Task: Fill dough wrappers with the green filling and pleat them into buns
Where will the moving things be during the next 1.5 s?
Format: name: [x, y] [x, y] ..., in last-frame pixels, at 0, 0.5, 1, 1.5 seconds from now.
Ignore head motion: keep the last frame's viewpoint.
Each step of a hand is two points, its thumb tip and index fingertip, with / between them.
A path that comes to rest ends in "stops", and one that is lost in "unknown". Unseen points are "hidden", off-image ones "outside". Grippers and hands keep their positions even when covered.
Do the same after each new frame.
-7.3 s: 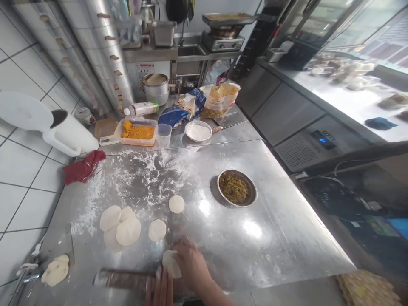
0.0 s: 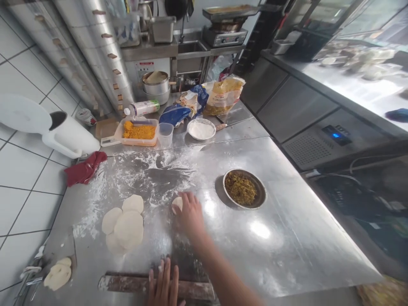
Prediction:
wooden rolling pin: [156, 286] [154, 259] [157, 288] [164, 283]
round dough wrapper: [178, 205] [179, 233] [180, 266] [183, 264]
left hand: [180, 285]/[179, 266] [187, 270]/[170, 243] [190, 281]/[184, 267] [194, 284]/[188, 264]
right hand: [175, 208]/[173, 197] [179, 254]/[172, 252] [188, 258]/[181, 260] [194, 256]/[185, 256]

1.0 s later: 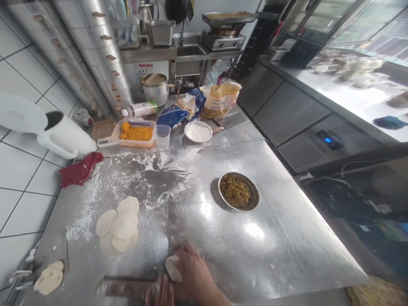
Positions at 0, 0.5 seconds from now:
wooden rolling pin: [150, 291] [157, 285]

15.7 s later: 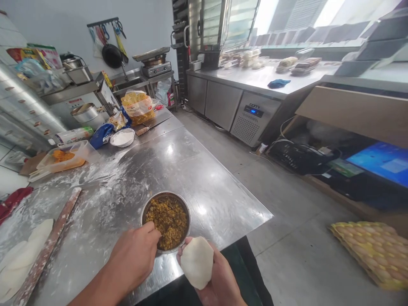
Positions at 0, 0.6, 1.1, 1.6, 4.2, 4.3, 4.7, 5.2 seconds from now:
round dough wrapper: [197, 262] [204, 234] [178, 224] [179, 226] [175, 256] [177, 283] outside outside
flat metal filling spatula: [149, 225] [150, 229] [164, 229] [162, 231] hidden [120, 279] outside outside
left hand: [152, 236]/[157, 245] [149, 223]/[155, 228] [144, 244]/[165, 228] [146, 244]/[165, 230] unknown
right hand: [200, 236]/[191, 239] [211, 212]/[199, 212] [189, 203]/[176, 201] [191, 204]/[177, 205] [186, 225]/[168, 226] [185, 243]/[165, 245] [165, 296]/[160, 294] [160, 298]/[159, 304]

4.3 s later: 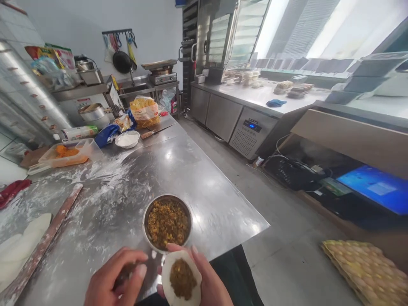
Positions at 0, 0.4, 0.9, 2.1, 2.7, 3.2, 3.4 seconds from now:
round dough wrapper: [182, 279] [172, 305] outside [178, 293] [178, 292] [179, 288] [180, 287]
flat metal filling spatula: [127, 272] [147, 303] outside outside outside outside outside
left hand: [145, 262]/[148, 254] [161, 288]/[169, 278] [158, 292]/[165, 295] [161, 289]/[170, 277] [163, 295]/[176, 280] [161, 285]/[174, 268] [163, 287]/[176, 265]
right hand: [191, 241]/[170, 244] [172, 290]/[164, 290] [166, 291]/[163, 300] [172, 282]/[166, 278] [170, 287]/[167, 294] [176, 278]/[165, 271] [176, 275]/[166, 279]

